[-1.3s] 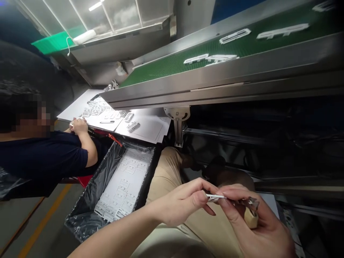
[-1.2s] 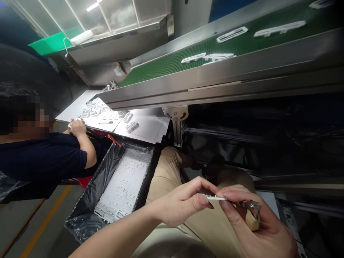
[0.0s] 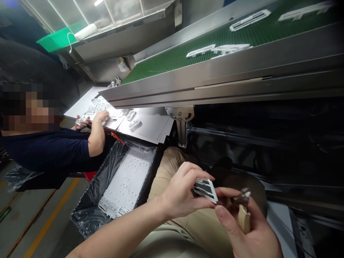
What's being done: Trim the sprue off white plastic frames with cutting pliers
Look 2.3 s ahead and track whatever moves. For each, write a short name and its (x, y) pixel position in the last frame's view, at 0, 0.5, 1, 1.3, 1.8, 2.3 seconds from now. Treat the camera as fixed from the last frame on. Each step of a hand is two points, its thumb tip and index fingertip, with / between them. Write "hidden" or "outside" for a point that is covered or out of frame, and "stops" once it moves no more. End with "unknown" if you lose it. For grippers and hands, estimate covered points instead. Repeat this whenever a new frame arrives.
white plastic frame: (205, 189) (213, 194) (212, 195) (209, 190) (208, 191) (205, 188)
cutting pliers with beige handles: (243, 209) (260, 213) (258, 214) (261, 213) (233, 210) (234, 208)
left hand: (226, 214)/(213, 180) (220, 204)/(224, 192) (224, 220)/(219, 180) (221, 215)/(217, 176) (221, 213)/(217, 176) (218, 210)/(214, 176)
right hand: (213, 200)/(216, 192) (227, 196)/(233, 196) (225, 198)/(231, 199) (229, 201)/(230, 193) (222, 205)/(221, 189) (227, 201)/(222, 188)

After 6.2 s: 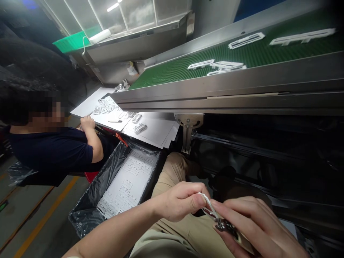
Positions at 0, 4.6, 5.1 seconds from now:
white plastic frame: (209, 204) (208, 196) (203, 189)
left hand: (208, 199)/(205, 211) (195, 189)/(220, 202) (198, 189)/(210, 192)

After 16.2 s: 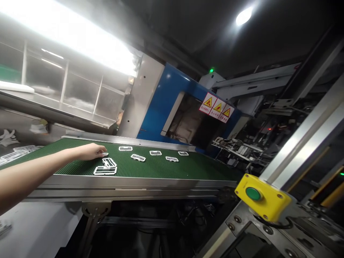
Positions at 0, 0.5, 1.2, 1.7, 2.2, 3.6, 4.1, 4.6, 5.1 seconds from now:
white plastic frame: (103, 154) (115, 141) outside outside outside outside outside outside outside
left hand: (107, 156)/(105, 153) (116, 136)/(119, 140) outside outside outside outside outside outside outside

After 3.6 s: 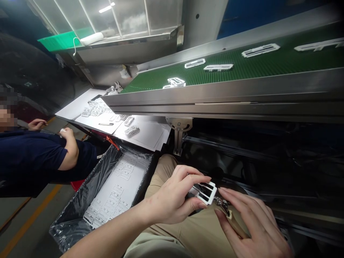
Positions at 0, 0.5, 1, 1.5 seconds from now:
white plastic frame: (204, 192) (201, 190) (198, 188) (198, 188)
left hand: (210, 208)/(210, 180) (207, 204)/(205, 178) (204, 199)/(205, 179) (191, 183)/(204, 190)
right hand: (218, 205)/(218, 192) (223, 203)/(218, 190) (222, 205)/(214, 198) (219, 207)/(214, 188)

